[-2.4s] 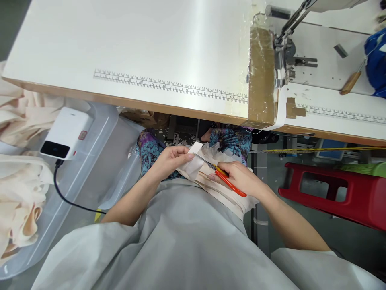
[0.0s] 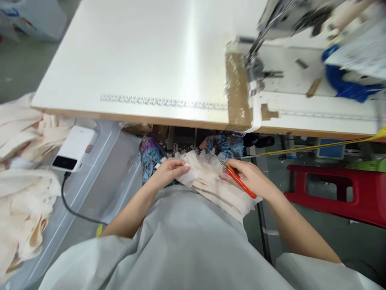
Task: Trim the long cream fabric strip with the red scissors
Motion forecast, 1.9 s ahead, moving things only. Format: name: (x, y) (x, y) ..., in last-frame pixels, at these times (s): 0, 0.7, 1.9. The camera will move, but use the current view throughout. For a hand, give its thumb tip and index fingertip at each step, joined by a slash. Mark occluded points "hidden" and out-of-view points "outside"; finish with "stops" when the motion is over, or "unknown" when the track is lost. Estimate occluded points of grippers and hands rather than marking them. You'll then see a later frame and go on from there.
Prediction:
red and yellow scissors: (234, 175) (278, 72) (290, 72)
long cream fabric strip: (189, 173) (179, 166) (227, 115)
left hand: (191, 168)/(187, 174) (182, 143)/(180, 148) unknown
right hand: (218, 175)/(232, 178) (282, 70)/(294, 74) outside/(377, 89)

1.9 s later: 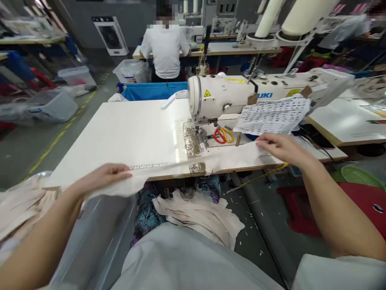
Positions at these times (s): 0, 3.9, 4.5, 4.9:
long cream fabric strip: (190, 167) (180, 165) (164, 198) (161, 197)
right hand: (259, 143)/(257, 145) (233, 167)/(232, 155) (203, 198)/(199, 193) (209, 206)/(210, 208)

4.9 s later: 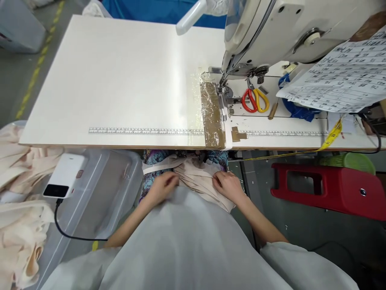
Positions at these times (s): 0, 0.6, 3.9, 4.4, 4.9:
long cream fabric strip: hidden (214, 188) (188, 131) (188, 132) (172, 159)
left hand: (176, 178)/(178, 177) (219, 173)/(208, 180) unknown
right hand: (216, 178)/(216, 179) (212, 170)/(207, 168) (259, 140)/(260, 128) (271, 138)/(272, 127) (233, 163)/(227, 160)

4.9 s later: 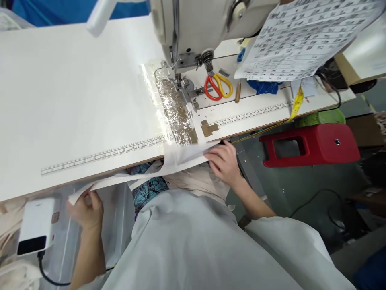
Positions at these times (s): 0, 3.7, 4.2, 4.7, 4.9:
long cream fabric strip: hidden (147, 142) (165, 139) (165, 152) (146, 172)
right hand: (211, 159)/(205, 157) (220, 135)/(219, 121) (239, 122)/(238, 113) (230, 141)/(225, 136) (204, 168)/(201, 166)

